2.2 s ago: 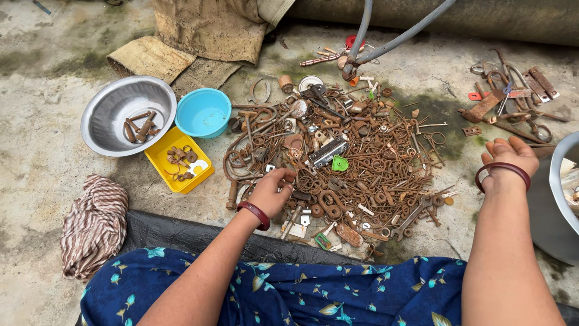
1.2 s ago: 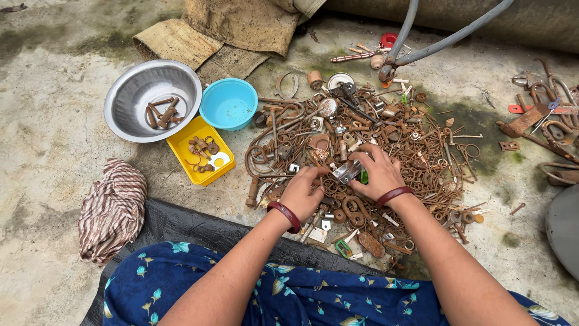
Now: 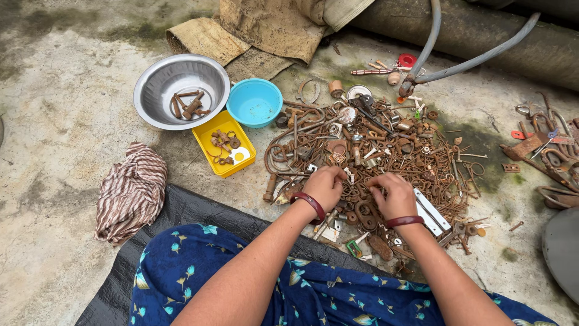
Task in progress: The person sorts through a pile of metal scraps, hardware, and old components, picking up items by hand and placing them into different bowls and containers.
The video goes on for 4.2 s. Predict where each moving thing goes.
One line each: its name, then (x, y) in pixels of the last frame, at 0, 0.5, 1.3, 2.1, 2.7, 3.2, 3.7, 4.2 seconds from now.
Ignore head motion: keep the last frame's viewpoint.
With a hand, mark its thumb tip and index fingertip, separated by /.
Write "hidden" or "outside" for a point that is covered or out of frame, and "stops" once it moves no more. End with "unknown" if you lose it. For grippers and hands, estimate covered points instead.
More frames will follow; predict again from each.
small metal hook: hidden hidden (278, 101) (255, 122) stops
left hand: (338, 182)/(342, 179) (345, 187)/(348, 173) (265, 138)/(256, 128) (269, 136)/(256, 121) (277, 135)/(273, 121) (277, 136)/(279, 125) (281, 134)/(283, 124) (275, 138)/(273, 130)
right hand: (373, 188)/(372, 182) (387, 186)/(389, 180) (295, 101)/(295, 95) (321, 149)/(320, 143) (328, 146)/(329, 139) (324, 171)/(323, 159) (329, 159)/(323, 151) (320, 148)/(322, 144)

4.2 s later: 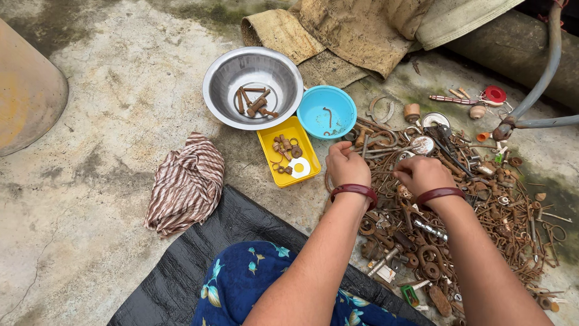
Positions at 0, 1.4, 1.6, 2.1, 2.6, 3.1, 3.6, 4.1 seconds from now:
rusty nail: hidden (376, 132) (322, 120) stops
long rusty nail: hidden hidden hidden hidden hidden hidden (462, 238) (383, 129)
left hand: (351, 155)/(349, 146) (343, 151)/(343, 144) (345, 150)/(346, 145) (338, 150)/(342, 144) (346, 150)/(348, 144) (352, 149)/(358, 143) (406, 209)/(410, 210) (378, 204)/(374, 197)
right hand: (395, 174)/(397, 170) (385, 129)/(383, 125) (382, 155)/(381, 147) (387, 204)/(386, 193) (382, 204)/(377, 186) (411, 225)/(410, 219) (476, 248)/(477, 241) (403, 145)/(405, 134)

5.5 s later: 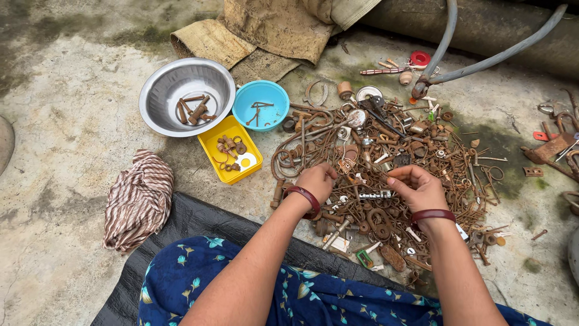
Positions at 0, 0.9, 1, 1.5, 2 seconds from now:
thin rusty nail: hidden (289, 143) (276, 114) (268, 115) (268, 115)
thick rusty bolt: (396, 177) (382, 184) (382, 186) (387, 186) (426, 209)
left hand: (327, 177)/(333, 176) (288, 140)/(290, 139) (279, 134)/(275, 121) (339, 173)/(347, 170) (370, 200)/(379, 189)
right hand: (387, 182)/(389, 177) (382, 192)/(386, 180) (383, 193)/(386, 179) (397, 187)/(393, 181) (430, 213)/(427, 203)

